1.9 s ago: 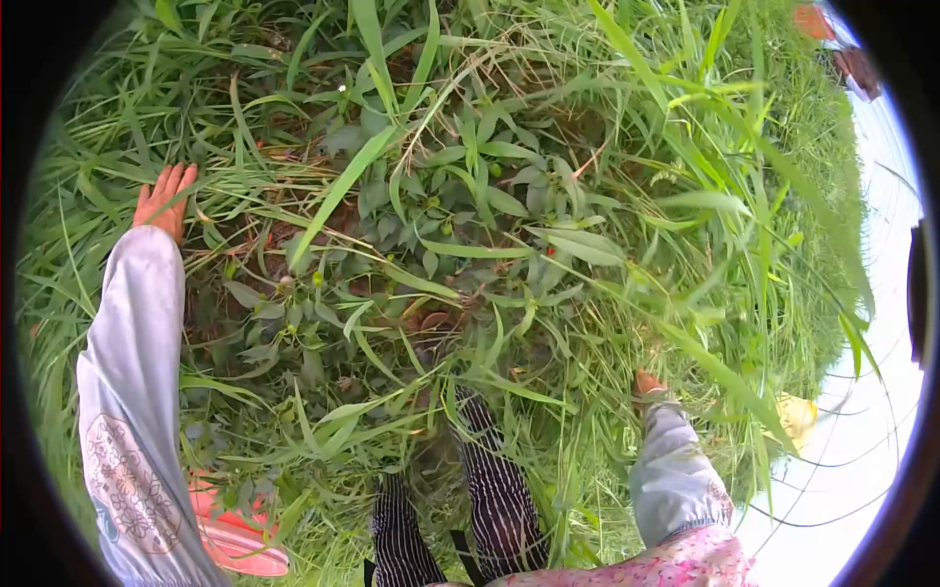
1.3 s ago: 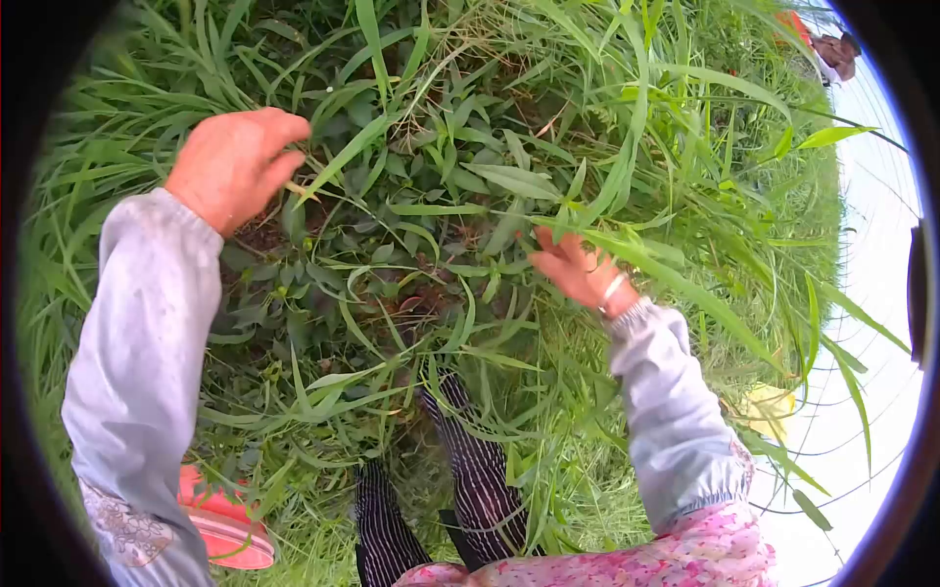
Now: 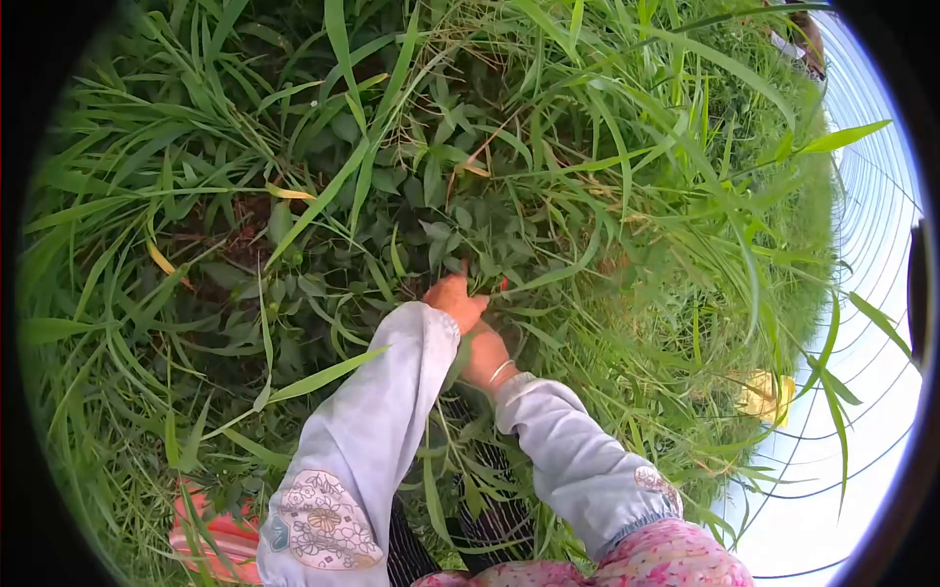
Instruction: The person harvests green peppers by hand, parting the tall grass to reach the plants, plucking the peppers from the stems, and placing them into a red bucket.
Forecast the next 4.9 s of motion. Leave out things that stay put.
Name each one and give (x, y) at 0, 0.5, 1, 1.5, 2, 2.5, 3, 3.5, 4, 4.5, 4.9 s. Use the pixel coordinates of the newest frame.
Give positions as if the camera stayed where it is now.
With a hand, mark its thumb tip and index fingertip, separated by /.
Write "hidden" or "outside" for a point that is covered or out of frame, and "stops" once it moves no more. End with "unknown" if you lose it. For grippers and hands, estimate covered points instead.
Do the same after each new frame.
handful of green peppers: hidden hidden hidden hidden hidden (501, 295) (485, 312) (466, 332) (443, 357) (449, 339) (454, 325)
left hand: (485, 300)/(458, 262) (472, 321)/(470, 281) (475, 367)/(487, 328) (511, 303)/(531, 283) (532, 184)/(553, 157) (493, 316)/(506, 282) (552, 426)/(544, 415) (549, 515)/(521, 504) (474, 361)/(466, 364) (515, 395)/(510, 391) (515, 408)/(510, 407)
right hand: (445, 350)/(442, 329) (477, 231)/(513, 200) (485, 290)/(513, 272) (482, 309)/(480, 298) (538, 332)/(534, 325) (542, 346)/(530, 342) (522, 361)/(530, 349) (547, 340)/(536, 341) (558, 361)/(542, 359) (517, 361)/(507, 360) (518, 337)/(514, 343)

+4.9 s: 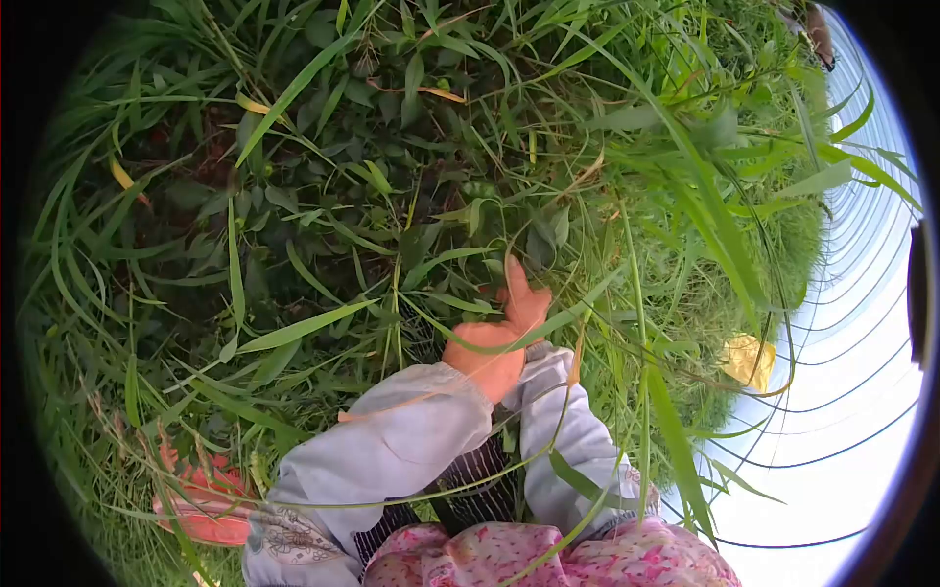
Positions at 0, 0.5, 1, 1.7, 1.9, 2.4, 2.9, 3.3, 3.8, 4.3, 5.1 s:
handful of green peppers: (440, 237) (447, 219) hidden hidden hidden hidden hidden hidden hidden hidden hidden
left hand: (506, 340)/(500, 339) (443, 224)/(455, 204) (451, 383)/(450, 368) (496, 316)/(492, 311) (478, 320)/(476, 315) (444, 342)/(440, 322) (451, 322)/(458, 303) (460, 299)/(458, 289) (422, 332)/(422, 325) (384, 338)/(388, 330) (400, 337)/(386, 335)
right hand: (511, 261)/(505, 270) (495, 290)/(496, 286) (513, 332)/(499, 319) (447, 365)/(443, 343) (457, 383)/(443, 358) (445, 329)/(438, 310) (475, 335)/(478, 328) (492, 264)/(461, 239) (496, 189)/(499, 172) (480, 210)/(480, 195) (480, 282)/(487, 274)

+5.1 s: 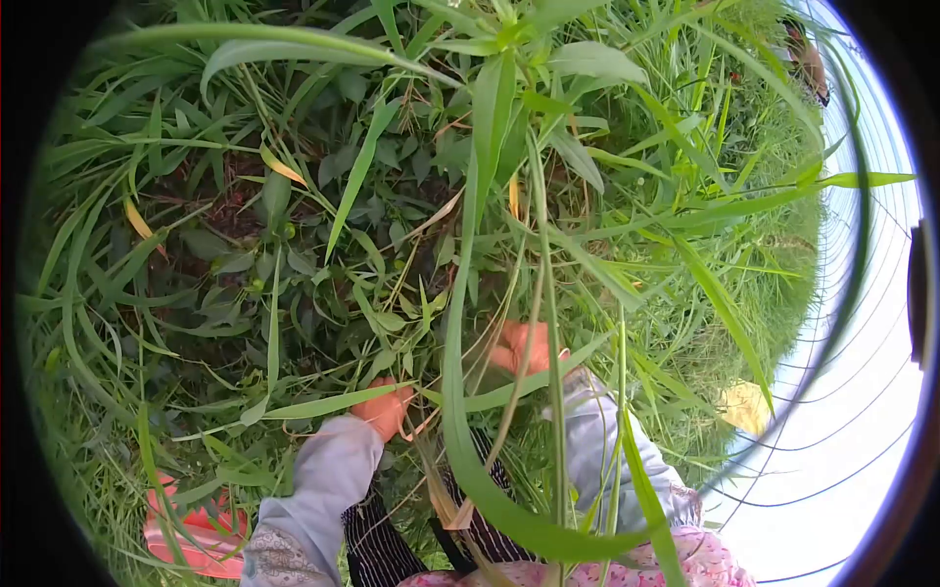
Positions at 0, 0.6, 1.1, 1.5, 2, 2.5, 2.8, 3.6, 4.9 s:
left hand: (410, 398)/(396, 395) (387, 405)/(391, 393) (398, 409)/(416, 378) (482, 294)/(492, 264) (498, 357)/(496, 336) (482, 381)/(496, 367) (486, 380)/(499, 363) (388, 332)/(399, 311) (494, 396)/(498, 397)
right hand: (493, 352)/(499, 344) (518, 132)/(513, 105) (566, 313)/(580, 291) (611, 293)/(611, 275) (511, 245)/(495, 235) (549, 245)/(543, 233) (513, 253)/(520, 249) (546, 315)/(546, 297) (495, 400)/(469, 363)

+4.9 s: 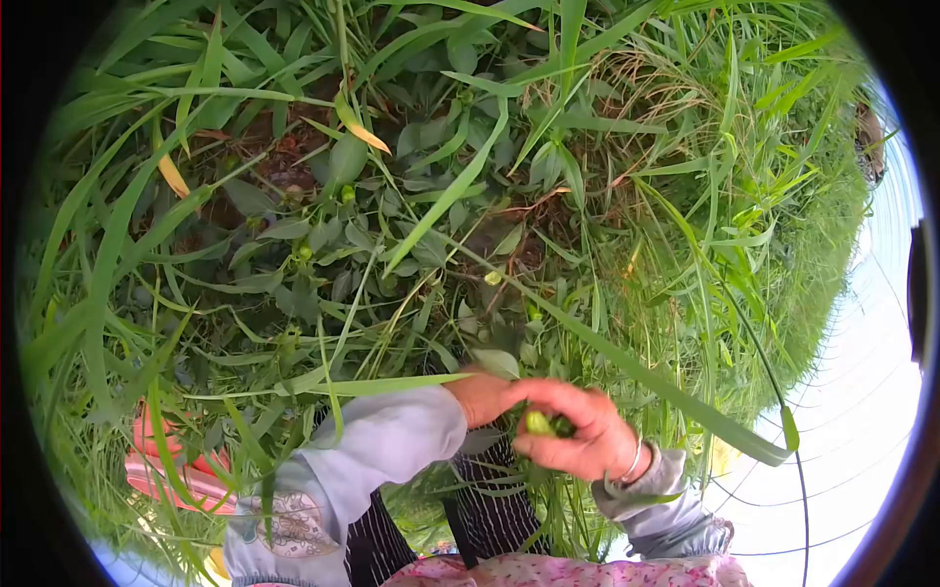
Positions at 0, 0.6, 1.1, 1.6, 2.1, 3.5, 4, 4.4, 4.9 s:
handful of green peppers: hidden hidden hidden hidden hidden hidden hidden (266, 248) (273, 300)
handful of green peppers: (543, 424) hidden hidden (461, 299) (365, 324) hidden hidden hidden hidden
left hand: (513, 398)/(514, 398) (520, 391)/(534, 381) (361, 192)/(359, 187) (288, 324)/(290, 300) (332, 323)/(344, 305) (363, 360)/(370, 347) (279, 248)/(285, 240) (282, 252)/(294, 233) (312, 332)/(318, 311)
right hand: (533, 427)/(520, 389) (442, 198)/(452, 187) (419, 317)/(408, 311) (457, 275)/(436, 263) (349, 338)/(342, 306) (347, 341)/(331, 315) (367, 378)/(350, 353) stops

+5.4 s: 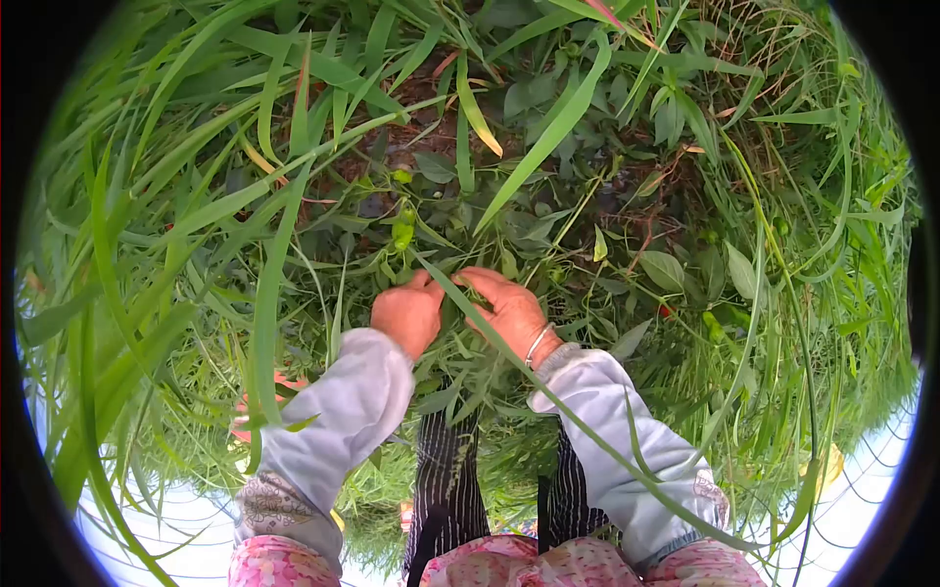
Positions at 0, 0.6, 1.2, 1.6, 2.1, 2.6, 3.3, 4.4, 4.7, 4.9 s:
handful of green peppers: (398, 311) (410, 367) hidden hidden hidden (372, 339) (430, 178) (355, 273) (352, 279) (348, 280)
handful of green peppers: hidden hidden hidden hidden hidden hidden hidden (446, 275) (444, 323) (438, 338)
left hand: (437, 302)/(432, 295) (433, 334)/(444, 317) (331, 180)/(330, 177) (328, 150)/(324, 138) (279, 169)/(284, 159) (382, 331)/(382, 316) (442, 157)/(459, 137) (368, 287)/(375, 270) (367, 293)/(373, 276) (363, 294)/(370, 277)
right hand: (471, 310)/(458, 274) (459, 289)/(457, 287) (485, 314)/(498, 266) (485, 312)/(497, 265) (484, 313)/(497, 267) (475, 312)/(457, 268) (482, 324)/(458, 282) (473, 289)/(440, 259) (445, 343)/(447, 307) (427, 360)/(429, 335)

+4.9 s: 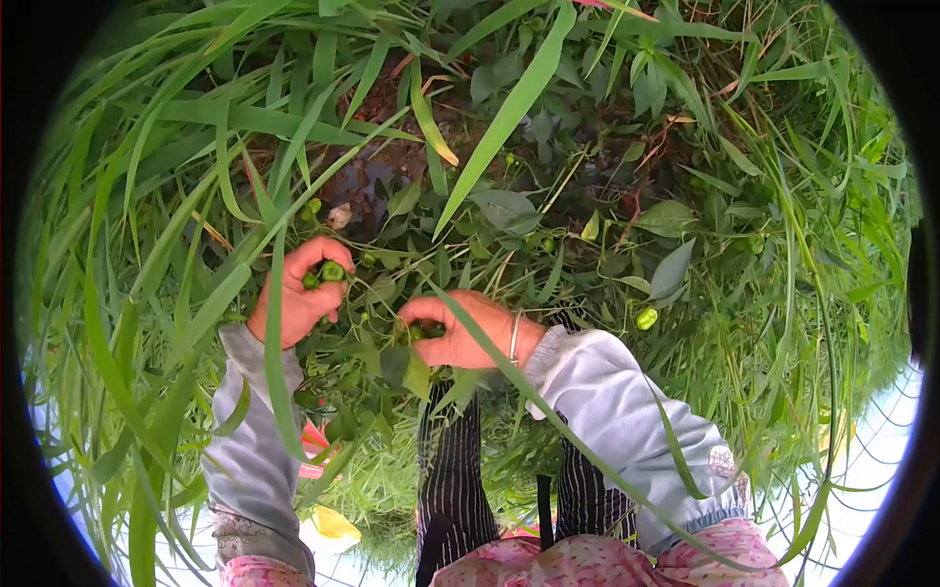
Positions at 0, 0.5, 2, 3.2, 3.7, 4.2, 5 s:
handful of green peppers: (325, 274) (323, 274) (464, 250) (473, 206) (498, 255) (485, 290) (402, 325)
handful of green peppers: (426, 330) (467, 392) hidden hidden hidden hidden (493, 347)
left hand: (342, 288)/(347, 269) (338, 289)/(344, 269) (459, 264)/(468, 250) (486, 216)/(467, 194) (513, 248)/(499, 235) (508, 288)/(499, 272) (376, 295)/(377, 269)
right hand: (415, 355)/(417, 329) (438, 418)/(432, 405) (546, 211)/(541, 201) (544, 198)/(540, 193) (517, 248)/(517, 226) (535, 289)/(525, 261) (494, 336)/(474, 318)

